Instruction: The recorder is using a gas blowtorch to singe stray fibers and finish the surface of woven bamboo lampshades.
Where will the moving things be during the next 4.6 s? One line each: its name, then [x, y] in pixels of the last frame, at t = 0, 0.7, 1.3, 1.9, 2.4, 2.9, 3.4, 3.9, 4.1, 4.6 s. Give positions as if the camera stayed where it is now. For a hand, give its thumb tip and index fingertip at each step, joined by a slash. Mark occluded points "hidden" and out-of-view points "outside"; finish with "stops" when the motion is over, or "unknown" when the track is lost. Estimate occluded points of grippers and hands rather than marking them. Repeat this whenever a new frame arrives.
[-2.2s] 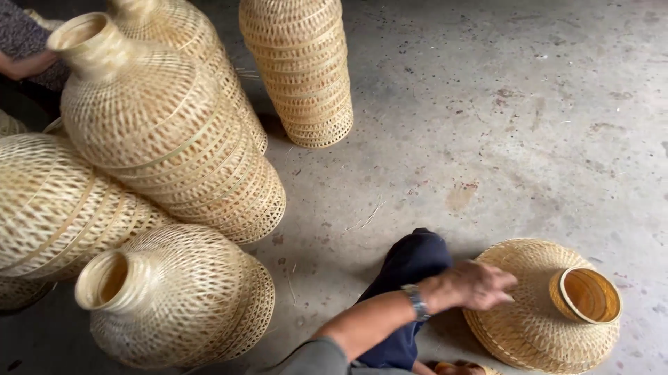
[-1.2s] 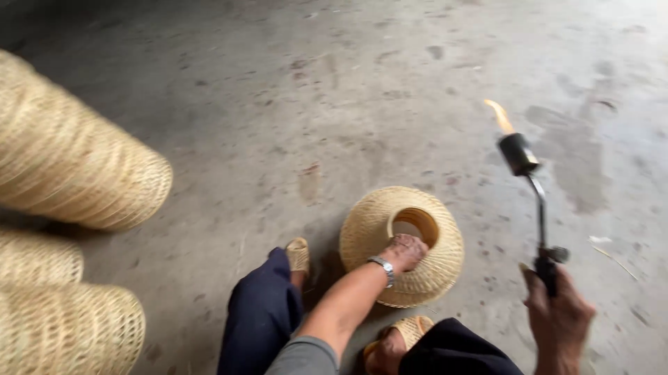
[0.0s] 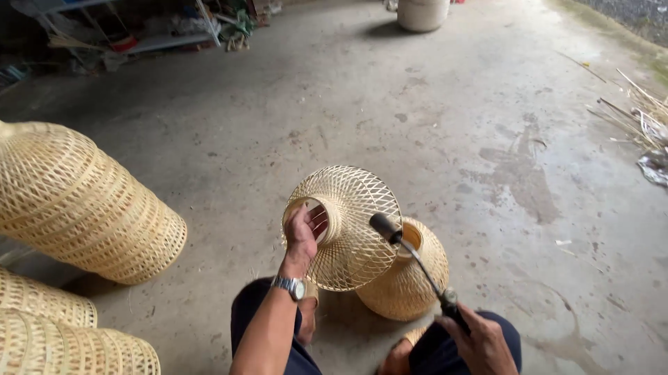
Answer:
woven bamboo lampshade: [342, 226] [301, 197] [326, 233] [317, 217] [272, 220] [268, 215] [261, 224] [310, 263] [321, 274] [352, 291]
gas blowtorch: [423, 269] [394, 284] [385, 276] [384, 281] [365, 280] [363, 271] [386, 264] [340, 208] [339, 202] [361, 184]
left hand: [303, 204]/[309, 199] [298, 215]/[294, 209] [300, 237]/[298, 219] [293, 242]/[294, 234] [260, 246]/[263, 232] [239, 243]/[252, 224] [276, 249]/[268, 233] [330, 279]/[332, 268] [357, 296]/[360, 289] [272, 296]/[260, 289]
right hand: [442, 323]/[446, 302] [423, 330]/[426, 317] [414, 323]/[414, 304] [416, 335]/[419, 311] [398, 331]/[404, 316] [396, 326]/[398, 305] [422, 320]/[423, 307] [358, 267]/[381, 256] [353, 259]/[377, 243] [383, 237]/[399, 233]

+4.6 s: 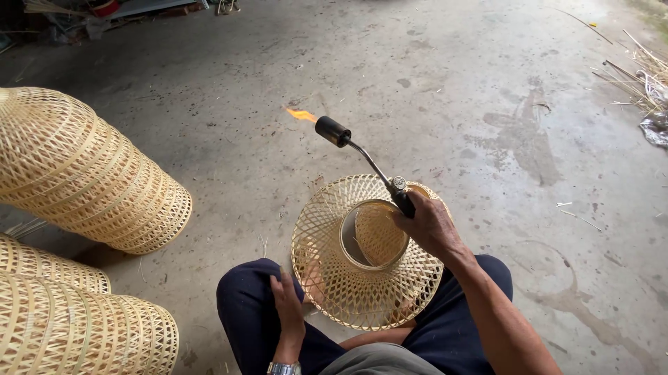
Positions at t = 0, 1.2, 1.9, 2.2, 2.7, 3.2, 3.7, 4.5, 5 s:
woven bamboo lampshade: [367, 250] [251, 142] [167, 114] [159, 109] [160, 107] [182, 125] [198, 133] [197, 123] [197, 106]
gas blowtorch: [372, 165] [438, 148] [394, 198] [392, 202] [399, 187] [414, 169] [392, 185] [414, 168] [393, 190]
left hand: [286, 273]/[273, 269] [156, 196]/[172, 201] [55, 181]/[79, 190] [48, 180]/[73, 186] [37, 179]/[69, 183] [53, 177]/[75, 185] [90, 148]/[105, 161] [65, 145]/[87, 161] [72, 139]/[96, 158]
right hand: [392, 215]/[407, 211] [458, 217]/[463, 211] [430, 247]/[433, 232] [429, 251]/[432, 244] [439, 237]/[437, 236] [462, 213]/[468, 230] [440, 230]/[438, 222] [468, 218]/[465, 210] [439, 226]/[437, 210]

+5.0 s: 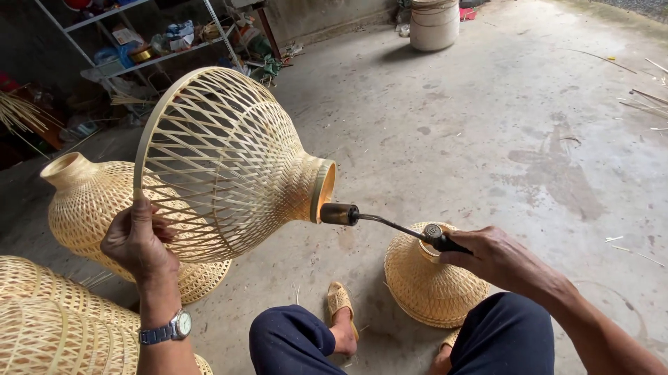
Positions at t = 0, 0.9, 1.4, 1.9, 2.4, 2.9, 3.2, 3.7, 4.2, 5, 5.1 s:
woven bamboo lampshade: [228, 167] [241, 183] [224, 177] [300, 212] [361, 279] [395, 269] [361, 236] [286, 188] [263, 184] [257, 188] [254, 194]
gas blowtorch: [395, 226] [396, 209] [407, 235] [405, 180] [362, 190] [350, 214] [352, 225] [386, 264] [376, 255] [374, 273] [379, 255]
left hand: [138, 197]/[152, 211] [166, 200]/[179, 214] [133, 218]/[153, 227] [208, 244]/[221, 250] [276, 244]/[275, 245] [348, 288]/[350, 282] [337, 283]/[349, 280] [274, 256]/[269, 243] [259, 255]/[253, 242] [257, 258]/[251, 247] [257, 259]/[254, 249]
right hand: [440, 257]/[438, 242] [446, 255]/[444, 246] [456, 270]/[458, 269] [430, 252]/[447, 234] [391, 238]/[405, 229] [383, 254]/[392, 249] [385, 271]/[391, 257] [422, 309]/[429, 302] [411, 311]/[409, 292] [408, 314]/[412, 306] [409, 310]/[412, 302]

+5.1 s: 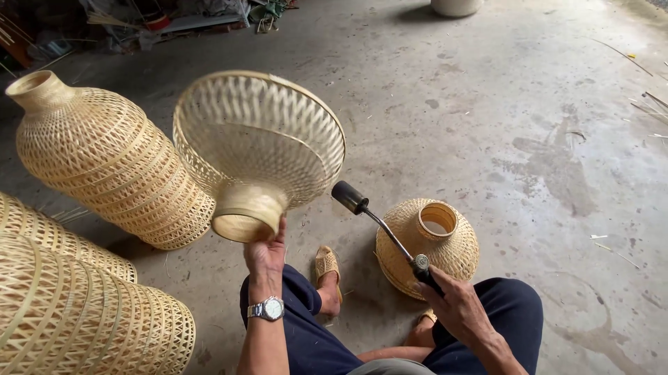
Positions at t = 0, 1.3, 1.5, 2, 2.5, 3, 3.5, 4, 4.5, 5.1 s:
woven bamboo lampshade: [259, 151] [228, 168] [232, 163] [225, 158] [226, 153] [220, 139] [238, 149] [223, 145] [249, 169] [247, 167]
gas blowtorch: [389, 232] [393, 237] [397, 225] [402, 212] [389, 210] [371, 236] [384, 214] [383, 214] [383, 219] [365, 224]
left hand: [257, 221]/[254, 210] [221, 234]/[230, 222] [215, 232]/[222, 221] [205, 228]/[205, 217] [205, 229]/[192, 214] [197, 222]/[186, 211] [216, 228]/[206, 217] [207, 229]/[202, 219] [234, 232]/[229, 220] [245, 238]/[230, 226]
right hand: [415, 291]/[417, 283] [428, 280]/[432, 278] [428, 272]/[434, 271] [431, 262]/[439, 258] [422, 266]/[425, 259] [408, 279]/[410, 267] [415, 264]/[419, 257] [417, 268]/[417, 252] [415, 267]/[421, 264] [392, 272]/[396, 259]

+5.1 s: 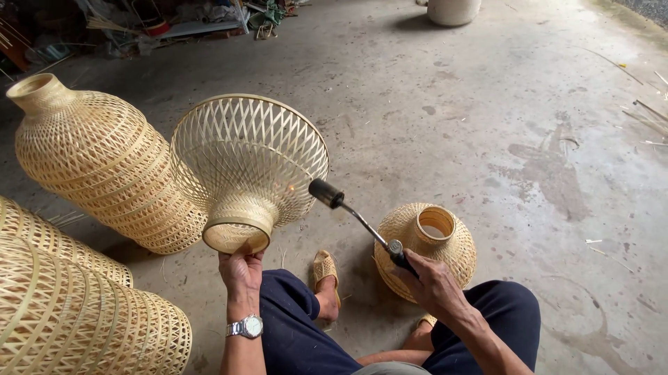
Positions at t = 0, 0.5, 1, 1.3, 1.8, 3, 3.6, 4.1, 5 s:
woven bamboo lampshade: [248, 169] [239, 167] [257, 179] [259, 173] [259, 162] [251, 157] [254, 160] [265, 168] [282, 169]
gas blowtorch: [367, 226] [394, 209] [382, 234] [383, 233] [388, 224] [357, 254] [391, 239] [407, 225] [387, 234]
left hand: [246, 240]/[231, 227] [218, 243]/[213, 230] [237, 239]/[235, 229] [234, 240]/[233, 228] [235, 234]/[230, 223] [237, 233]/[235, 222] [247, 234]/[238, 221] [249, 239]/[245, 226] [244, 234]/[247, 226]
right hand: [394, 274]/[398, 261] [415, 259]/[416, 252] [415, 274]/[417, 267] [415, 271]/[418, 268] [415, 276]/[419, 267] [398, 293]/[399, 282] [424, 284]/[426, 281] [431, 271]/[432, 273] [415, 283]/[414, 271]

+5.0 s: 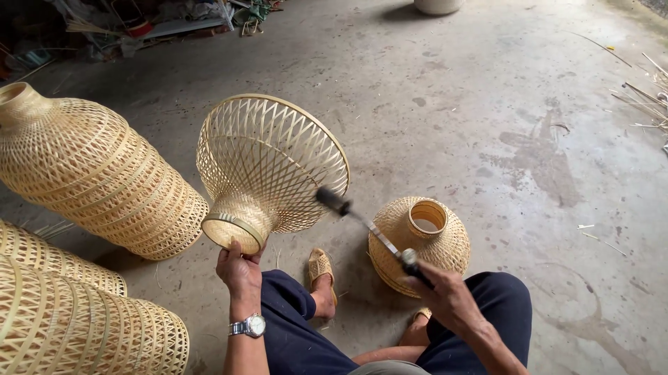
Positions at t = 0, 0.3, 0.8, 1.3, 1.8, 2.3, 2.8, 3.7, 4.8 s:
woven bamboo lampshade: [269, 170] [268, 169] [271, 155] [271, 154] [275, 148] [283, 161] [297, 162] [321, 149] [321, 158]
gas blowtorch: [378, 233] [382, 232] [417, 218] [423, 226] [403, 241] [414, 224] [429, 201] [426, 158] [412, 137]
left hand: [233, 238]/[236, 229] [231, 237]/[233, 231] [232, 226]/[233, 220] [242, 218]/[241, 213] [266, 209]/[260, 196] [249, 217]/[250, 211] [252, 218]/[255, 214] [264, 184]/[264, 174] [307, 179]/[316, 164]
right hand: [407, 282]/[405, 270] [409, 280]/[409, 268] [434, 271]/[438, 258] [441, 280]/[443, 269] [436, 283]/[435, 268] [437, 273]/[437, 267] [455, 250]/[462, 240] [464, 206]/[469, 190] [457, 168]/[470, 159]

